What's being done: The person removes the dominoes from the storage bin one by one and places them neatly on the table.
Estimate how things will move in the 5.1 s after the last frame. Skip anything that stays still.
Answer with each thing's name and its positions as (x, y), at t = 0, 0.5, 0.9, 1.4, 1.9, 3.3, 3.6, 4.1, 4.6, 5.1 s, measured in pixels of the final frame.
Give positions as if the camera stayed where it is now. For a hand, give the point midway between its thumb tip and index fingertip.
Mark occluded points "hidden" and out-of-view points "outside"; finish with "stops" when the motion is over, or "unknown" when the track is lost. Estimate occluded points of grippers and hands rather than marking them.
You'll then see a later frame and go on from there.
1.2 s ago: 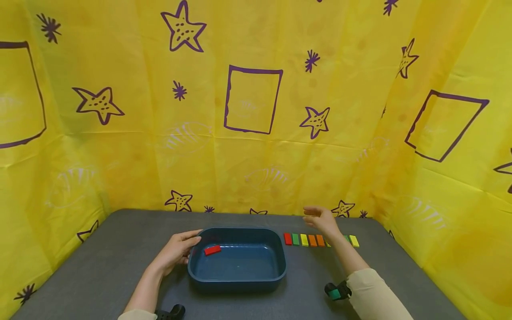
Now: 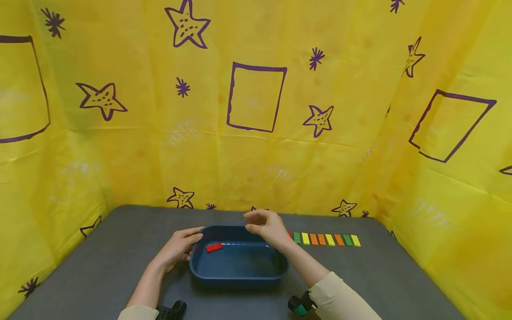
red domino: (214, 247) (214, 247) (214, 247) (214, 247) (214, 250) (219, 242) (227, 232) (246, 218) (272, 211) (297, 209)
right hand: (241, 224) (216, 236) (207, 242) (210, 250) (212, 253) (219, 247) (226, 239) (244, 223) (270, 217) (297, 214)

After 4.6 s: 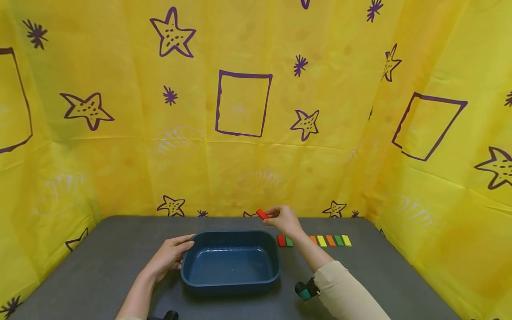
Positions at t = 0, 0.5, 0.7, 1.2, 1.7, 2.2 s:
red domino: (262, 214) (287, 211) (301, 211) (340, 219) (351, 230) (355, 238)
right hand: (261, 220) (287, 217) (302, 216) (341, 224) (354, 236) (357, 243)

